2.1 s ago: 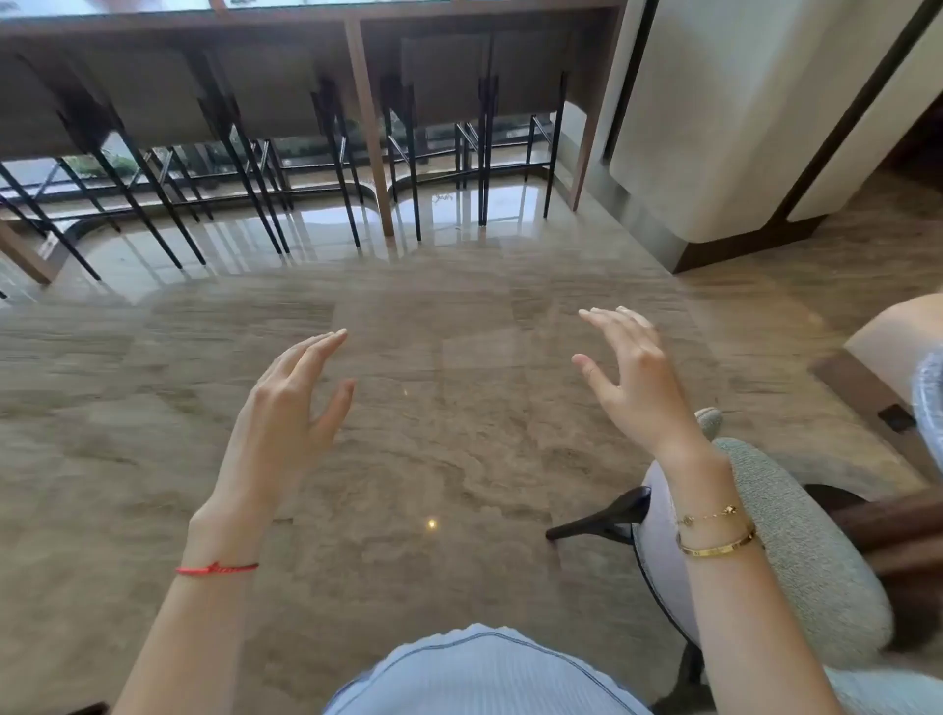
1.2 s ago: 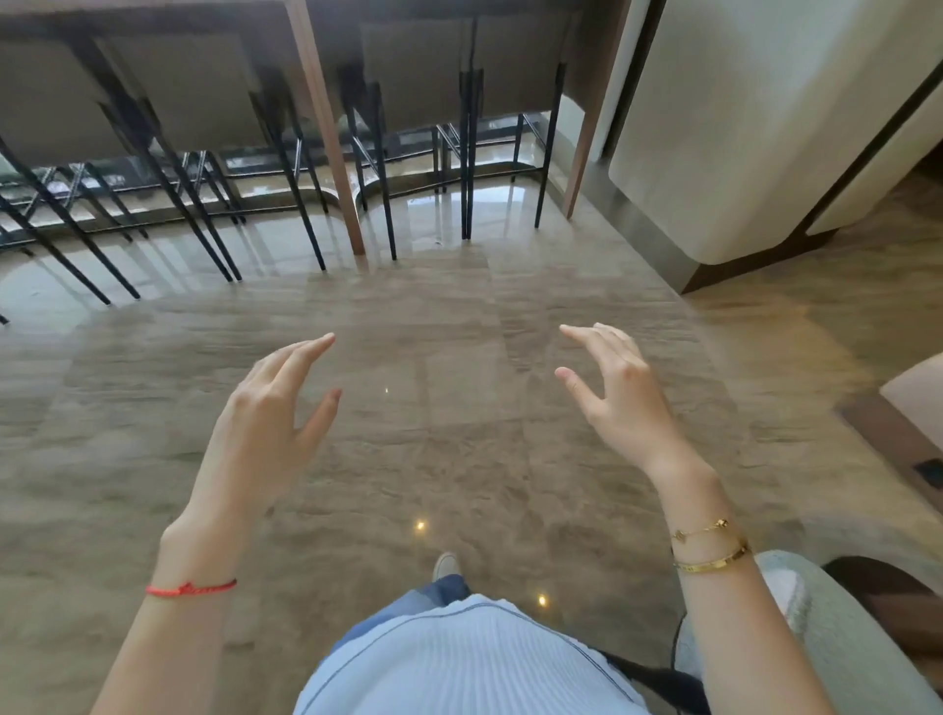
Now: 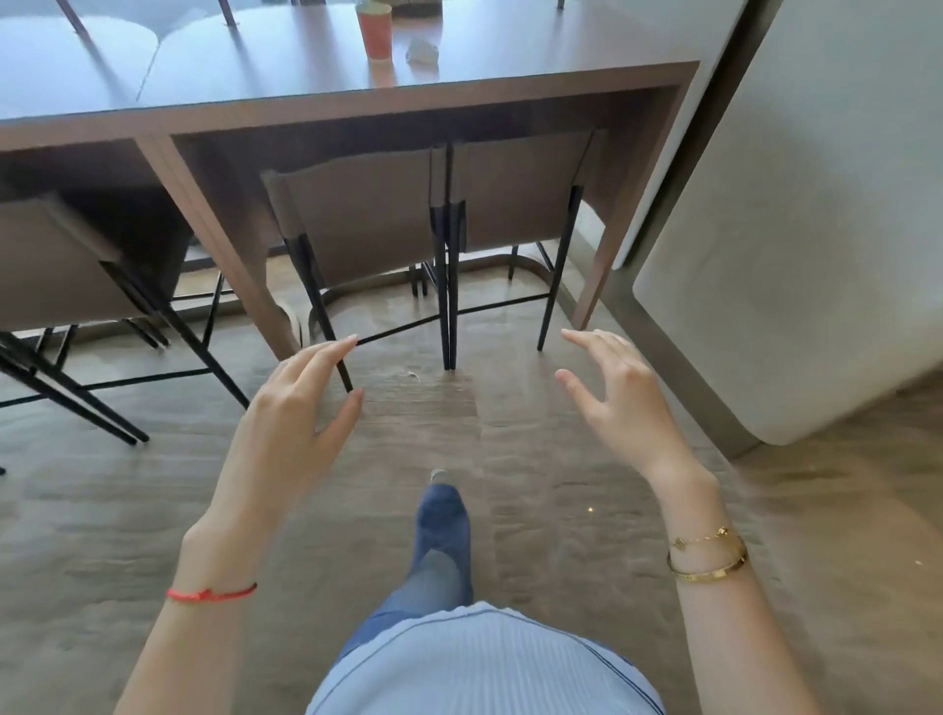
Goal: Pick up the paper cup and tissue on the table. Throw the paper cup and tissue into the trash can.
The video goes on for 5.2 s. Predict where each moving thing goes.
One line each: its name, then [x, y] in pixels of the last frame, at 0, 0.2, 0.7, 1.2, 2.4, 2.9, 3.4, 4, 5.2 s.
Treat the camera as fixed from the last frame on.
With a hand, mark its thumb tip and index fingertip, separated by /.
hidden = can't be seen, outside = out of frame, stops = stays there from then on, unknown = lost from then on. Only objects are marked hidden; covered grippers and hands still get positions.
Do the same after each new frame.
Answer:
red paper cup: [376, 32] [376, 32] [376, 32] [376, 32] [330, 41] [238, 123] [72, 334] outside hidden
crumpled white tissue: [421, 53] [421, 53] [421, 53] [421, 53] [389, 51] [291, 97] [116, 247] outside hidden
left hand: [357, 396]/[353, 341] [364, 265]/[358, 225] [372, 87]/[364, 54] [382, 29]/outside [360, 45]/[316, 18] [277, 116]/[221, 99] [130, 300]/[34, 319] outside unknown
right hand: [561, 371]/[565, 332] [531, 260]/[534, 234] [487, 88]/[489, 68] [448, 27]/[447, 8] [392, 39]/[387, 35] [292, 85]/[280, 80] [117, 237]/[94, 234] outside unknown

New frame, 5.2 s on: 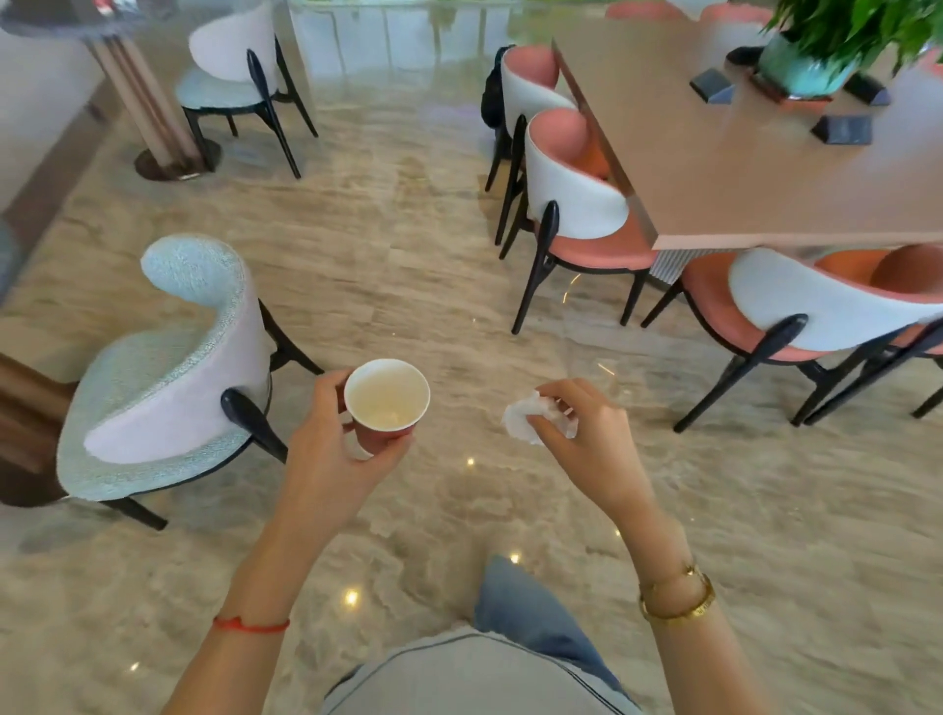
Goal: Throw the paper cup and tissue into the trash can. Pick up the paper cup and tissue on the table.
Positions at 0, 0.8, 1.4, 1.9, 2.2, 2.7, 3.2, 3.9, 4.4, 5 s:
red paper cup: [386, 404] [387, 101] outside outside outside outside outside outside outside hidden
crumpled white tissue: [533, 417] [466, 125] [433, 24] outside outside outside outside outside outside hidden
left hand: [414, 444]/[365, 375] [404, 126]/[373, 93] [389, 18]/outside outside outside outside outside outside outside outside
right hand: [539, 417]/[535, 396] [467, 128]/[466, 120] [435, 28]/[436, 23] outside outside outside outside outside outside outside

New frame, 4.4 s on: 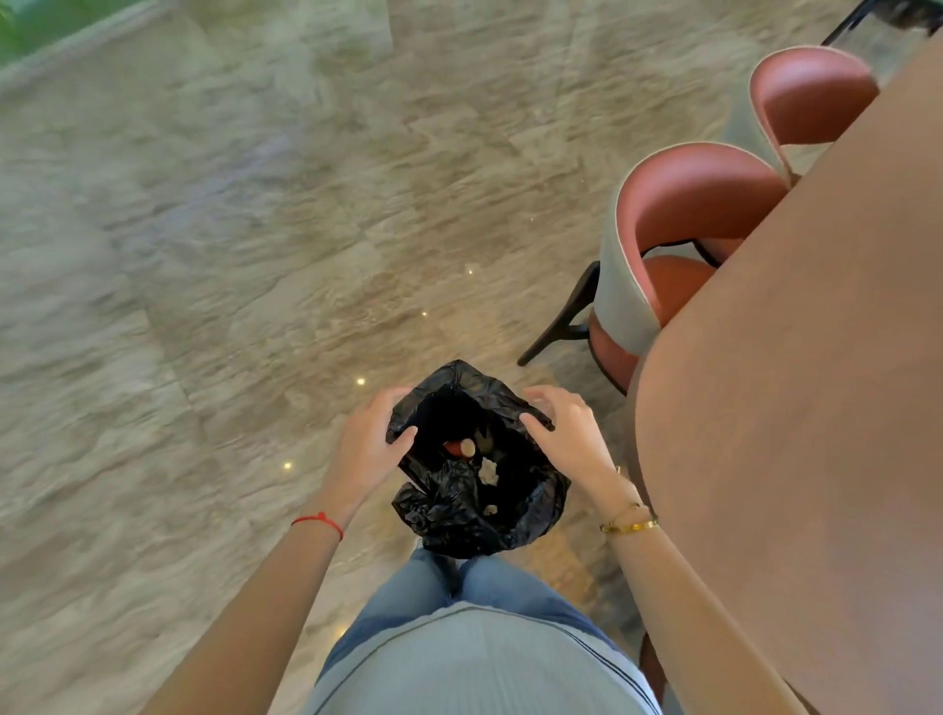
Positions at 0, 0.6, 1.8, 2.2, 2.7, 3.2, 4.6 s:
left hand: [416, 428]/[410, 390] [436, 449]/[440, 412] outside unknown
right hand: [524, 414]/[527, 389] [601, 474]/[606, 440] outside unknown

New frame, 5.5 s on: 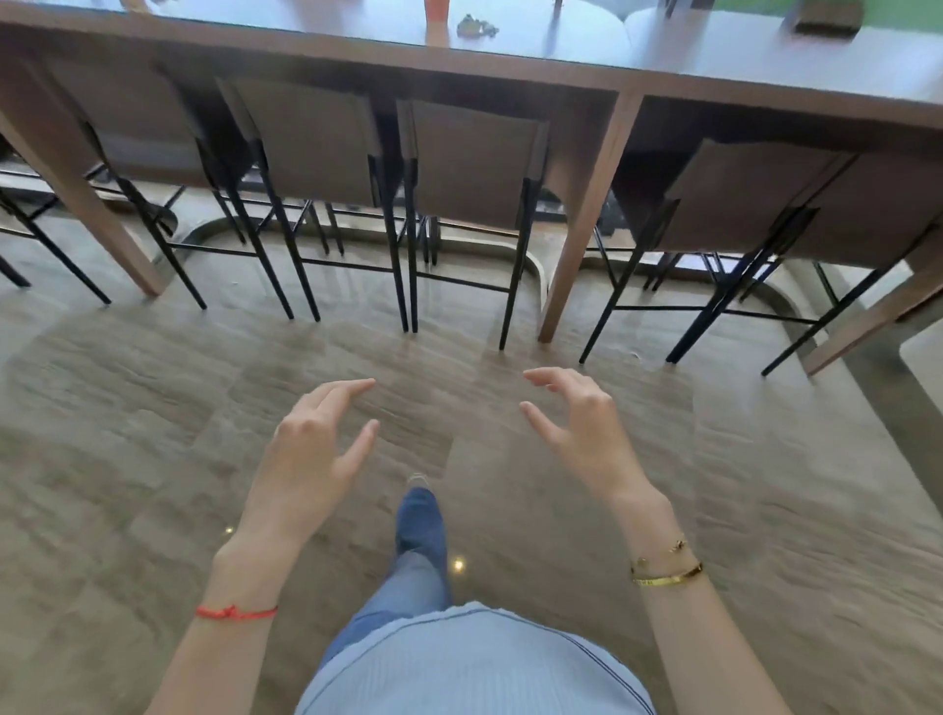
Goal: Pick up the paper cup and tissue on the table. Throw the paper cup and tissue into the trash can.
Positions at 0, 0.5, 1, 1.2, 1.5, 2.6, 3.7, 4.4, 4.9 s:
red paper cup: [436, 7] [436, 7] [436, 7] [436, 7] [436, 7] [450, 5] [471, 128] [290, 425] outside
crumpled white tissue: [476, 27] [476, 27] [476, 27] [476, 27] [476, 27] [504, 33] [429, 200] [101, 529] outside
left hand: [371, 429]/[371, 388] [352, 166]/[352, 139] [399, 49]/[396, 26] [413, 6]/outside outside outside [438, 118]/[472, 94] [238, 391]/[295, 398] outside
right hand: [522, 407]/[525, 377] [465, 171]/[472, 154] [476, 62]/[480, 49] [482, 22]/[489, 11] [477, 15]/[487, 10] [501, 29]/[502, 21] [424, 200]/[436, 189] [95, 523]/[103, 536] outside

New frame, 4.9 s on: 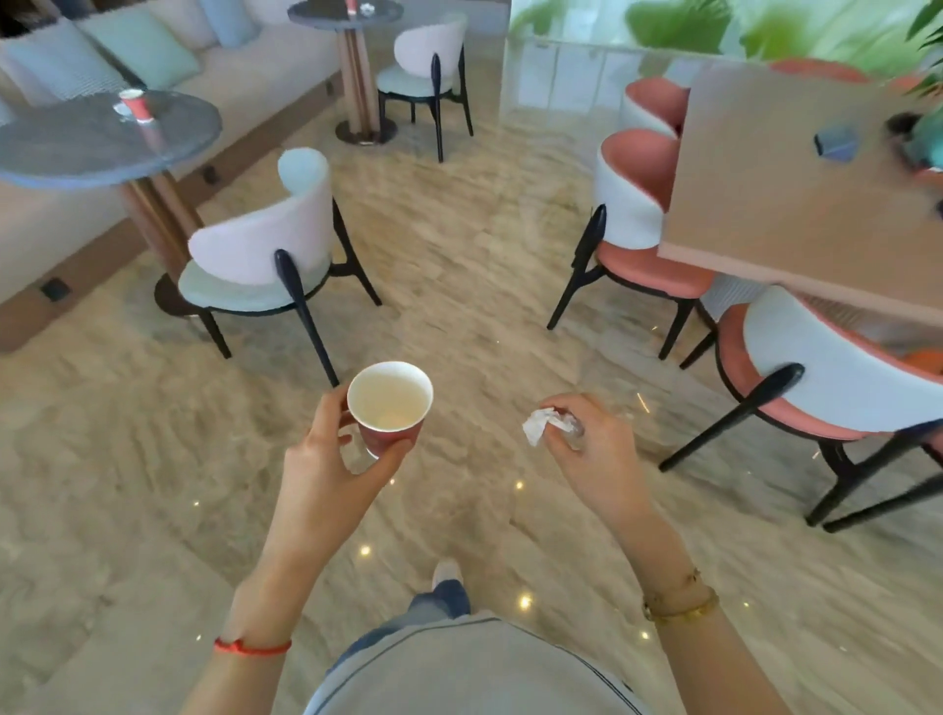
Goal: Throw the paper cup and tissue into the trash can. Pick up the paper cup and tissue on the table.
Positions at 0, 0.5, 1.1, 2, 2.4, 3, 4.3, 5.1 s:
red paper cup: [389, 407] [461, 211] [507, 81] [548, 3] outside outside [688, 25] hidden
crumpled white tissue: [548, 425] [560, 257] [571, 120] [584, 47] [615, 17] [637, 4] [688, 35] hidden
left hand: [411, 448]/[366, 392] [469, 232]/[449, 196] [516, 88]/[498, 75] [551, 11]/outside outside outside [685, 24]/[687, 21] outside
right hand: [551, 429]/[541, 410] [562, 256]/[558, 243] [572, 118]/[570, 112] [585, 45]/[584, 41] [615, 15]/[615, 12] [637, 2]/outside [696, 28]/[699, 31] outside

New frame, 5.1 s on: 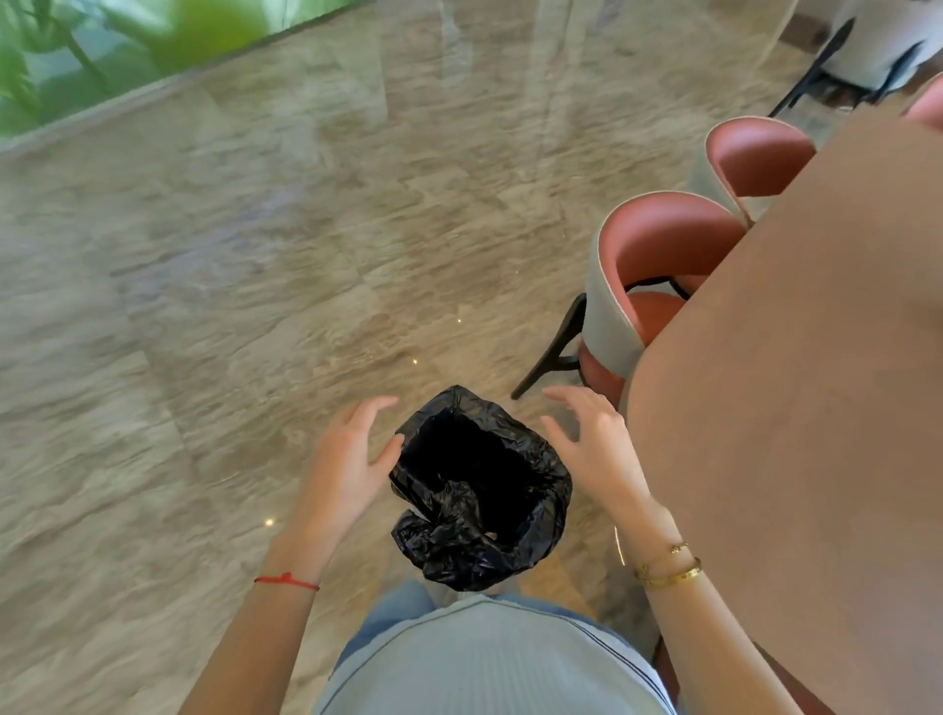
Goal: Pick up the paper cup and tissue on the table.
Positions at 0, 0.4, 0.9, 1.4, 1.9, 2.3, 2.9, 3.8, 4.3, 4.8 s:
left hand: [403, 437]/[397, 399] [381, 494]/[392, 447] outside outside unknown
right hand: [546, 417]/[545, 390] [563, 546]/[575, 512] outside unknown

